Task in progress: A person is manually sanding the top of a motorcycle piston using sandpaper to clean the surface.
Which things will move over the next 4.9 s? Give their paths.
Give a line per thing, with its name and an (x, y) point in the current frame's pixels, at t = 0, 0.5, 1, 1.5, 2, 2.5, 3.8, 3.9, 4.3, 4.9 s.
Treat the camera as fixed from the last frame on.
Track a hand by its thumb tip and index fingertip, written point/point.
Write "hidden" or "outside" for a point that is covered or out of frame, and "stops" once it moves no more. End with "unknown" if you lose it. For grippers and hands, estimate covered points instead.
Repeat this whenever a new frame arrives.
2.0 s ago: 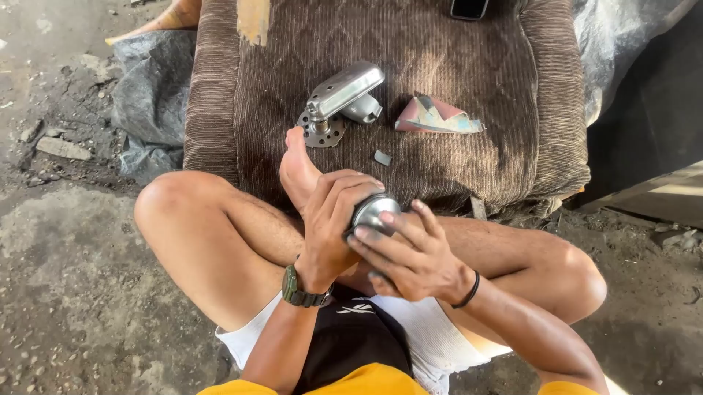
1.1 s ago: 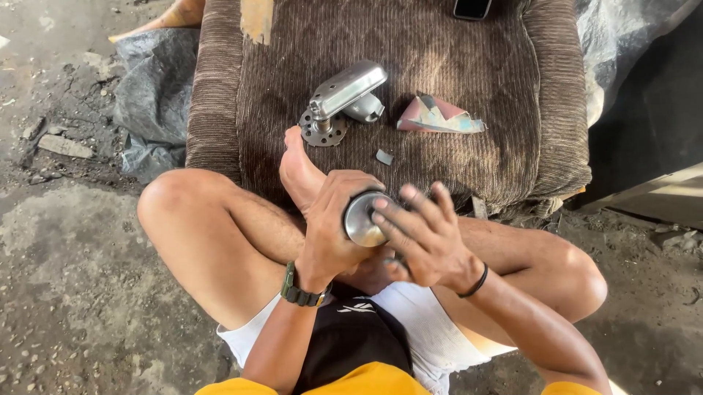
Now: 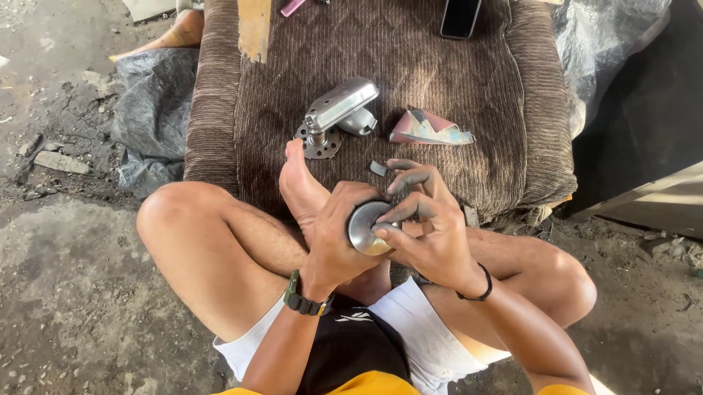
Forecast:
shiny metal piston: (371, 227) (370, 236) (388, 221) (384, 217) (380, 215) (383, 213) (386, 209) (386, 209) (383, 206) (377, 206)
small dark sandpaper scrap: (380, 227) (377, 230) (375, 234) (381, 234) (387, 234) (384, 225) hidden hidden hidden (388, 213)
left hand: (393, 221)/(384, 201) (393, 231)/(380, 206) (403, 219)/(394, 197) (396, 227)/(388, 191) (395, 234)/(389, 194) (405, 229)/(394, 190) (413, 249)/(397, 190) (413, 242)/(398, 189) (406, 228)/(395, 186) (395, 219)/(389, 187)
right hand: (374, 225)/(381, 220) (365, 244)/(368, 172) (369, 239)/(368, 177) (372, 240)/(374, 174) (385, 241)/(375, 172) (382, 231)/(373, 173) (385, 205)/(377, 176) (385, 202)/(379, 174) (384, 201)/(378, 174) (386, 215)/(374, 176)

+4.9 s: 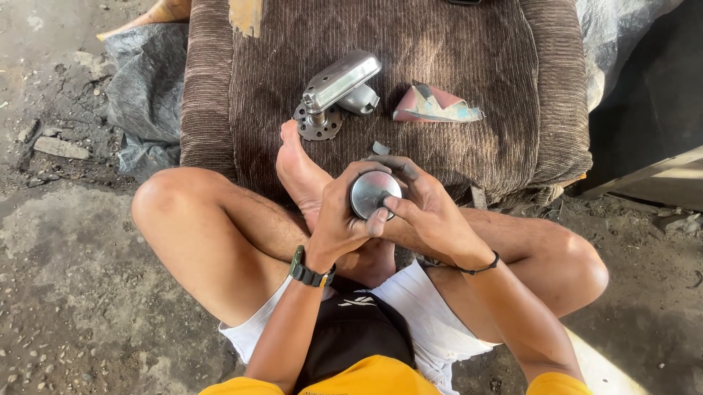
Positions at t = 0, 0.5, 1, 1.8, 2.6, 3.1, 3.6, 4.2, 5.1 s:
shiny metal piston: (376, 195) (377, 207) (381, 209) (388, 212) (391, 212) (386, 213) (397, 216) (395, 219) (385, 213)
small dark sandpaper scrap: (388, 203) (388, 211) (396, 219) (392, 231) (393, 232) (393, 233) hidden hidden (401, 233)
left hand: (395, 210)/(388, 175) (395, 223)/(393, 184) (396, 226)/(398, 187) (415, 235)/(399, 187) (411, 231)/(400, 188) (413, 236)/(401, 191) (418, 226)/(403, 191) (408, 236)/(403, 195) (416, 239)/(400, 190)
right hand: (385, 205)/(373, 163) (385, 221)/(365, 170) (393, 232)/(370, 171) (393, 242)/(380, 165) (382, 242)/(378, 164) (390, 241)/(379, 172) (376, 228)/(376, 172) (382, 253)/(374, 183) (394, 247)/(378, 168)

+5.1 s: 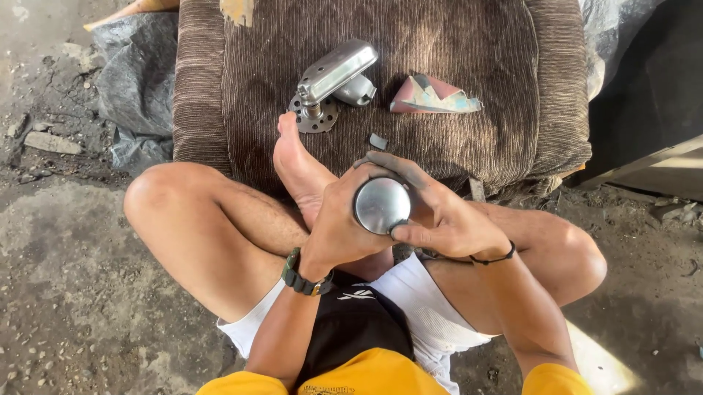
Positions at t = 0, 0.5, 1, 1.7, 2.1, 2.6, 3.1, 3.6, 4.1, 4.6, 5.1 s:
shiny metal piston: (381, 205) (388, 206) (381, 204) (390, 209) (390, 210) (381, 203) (379, 201) (386, 203) (388, 210) (392, 212) (396, 216)
small dark sandpaper scrap: (398, 226) (396, 225) (394, 223) (391, 226) (389, 228) (402, 207) (403, 209) (393, 223) (391, 219) (387, 224) hidden
left hand: (413, 232)/(396, 182) (415, 226)/(398, 182) (412, 229)/(397, 182) (409, 229)/(400, 186) (415, 230)/(402, 185) (424, 207)/(395, 174) (419, 198)/(387, 170) (423, 210)/(393, 174) (423, 210)/(401, 178) (422, 212)/(404, 183) (419, 210)/(409, 188)
right hand: (390, 240)/(374, 160) (381, 236)/(372, 159) (389, 236)/(372, 161) (375, 244)/(369, 163) (388, 235)/(375, 165) (401, 209)/(374, 155) (401, 209)/(376, 155) (386, 230)/(377, 161) (384, 228)/(373, 166) (382, 228)/(375, 169) (385, 218)/(375, 173)

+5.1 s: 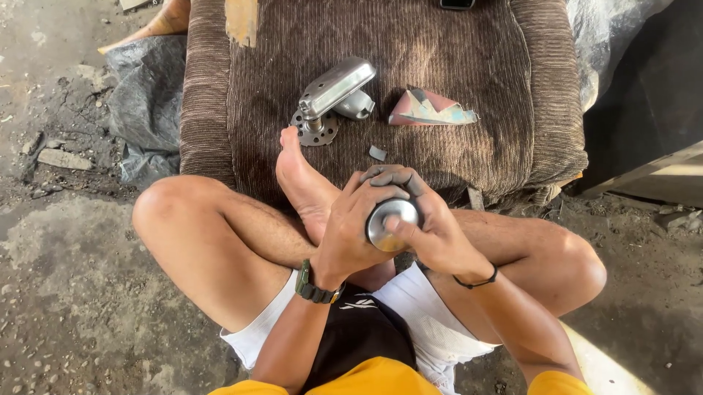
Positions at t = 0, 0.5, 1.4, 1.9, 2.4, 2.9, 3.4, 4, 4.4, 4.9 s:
shiny metal piston: (393, 224) (395, 225) (388, 237) (395, 239) (389, 228) (385, 228) (386, 230) (391, 238) (397, 237) (399, 238)
small dark sandpaper scrap: hidden hidden (401, 226) (392, 230) hidden hidden hidden (400, 234) (393, 249) (408, 239)
left hand: (416, 218)/(406, 196) (420, 222)/(409, 196) (427, 238)/(415, 202) (425, 238)/(419, 204) (411, 233)/(404, 199) (409, 243)/(401, 199) (413, 241)/(402, 201) (419, 239)/(407, 207) (419, 246)/(410, 205) (433, 248)/(414, 202)
right hand: (382, 225)/(372, 183) (381, 227)/(375, 188) (405, 235)/(380, 205) (391, 235)/(378, 198) (367, 246)/(374, 152) (366, 253)/(374, 154) (369, 254)/(380, 159) (391, 239)/(414, 144) (387, 256)/(401, 152) (399, 244)/(417, 143)

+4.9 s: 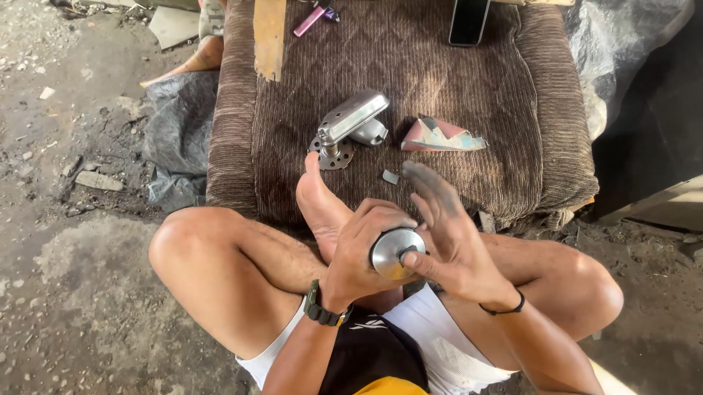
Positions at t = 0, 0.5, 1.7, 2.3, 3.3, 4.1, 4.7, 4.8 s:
left hand: (429, 262)/(412, 219) (427, 261)/(418, 226) (438, 274)/(422, 235) (422, 276)/(416, 232) (427, 274)/(415, 232) (429, 271)/(417, 231) (425, 271)/(419, 233) (423, 269)/(418, 231)
right hand: (398, 258)/(415, 165) (396, 268)/(414, 170) (406, 259)/(428, 169) (378, 286)/(388, 196) (387, 283)/(400, 182) (393, 276)/(406, 179) (390, 275)/(402, 181) (386, 273)/(402, 177)

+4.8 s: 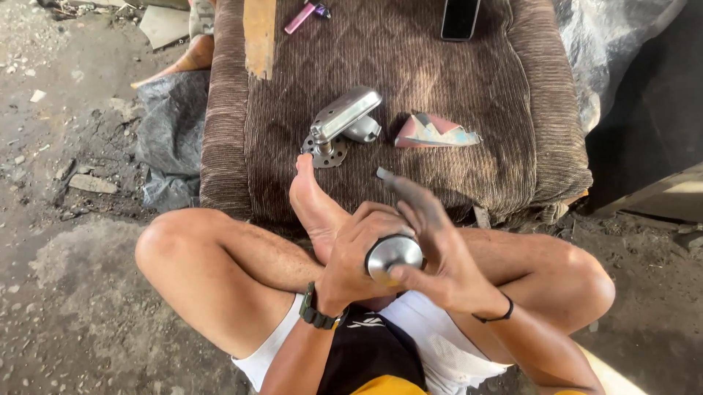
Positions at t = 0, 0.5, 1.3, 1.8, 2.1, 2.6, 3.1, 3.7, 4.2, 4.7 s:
shiny metal piston: (394, 259) (392, 256) (393, 260) (392, 259) (390, 257) (387, 254) (380, 243) (383, 246) (388, 251) (393, 253)
small dark sandpaper scrap: hidden hidden (393, 263) (397, 261) (392, 267) (385, 275) (384, 265) (395, 252) hidden hidden
left hand: (417, 270)/(412, 231) (408, 275)/(406, 230) (417, 263)/(406, 230) (422, 262)/(408, 232) (421, 262)/(406, 232) (415, 258)/(399, 226) (412, 252)/(392, 213) (416, 254)/(396, 217) (414, 252)/(400, 223) (410, 250)/(402, 224)
right hand: (380, 274)/(395, 177) (369, 282)/(384, 184) (390, 266)/(397, 182) (393, 268)/(403, 180) (379, 282)/(389, 191) (382, 283)/(389, 190) (378, 272)/(391, 178) (391, 258)/(404, 168) (374, 270)/(390, 177) (375, 265)/(387, 175)

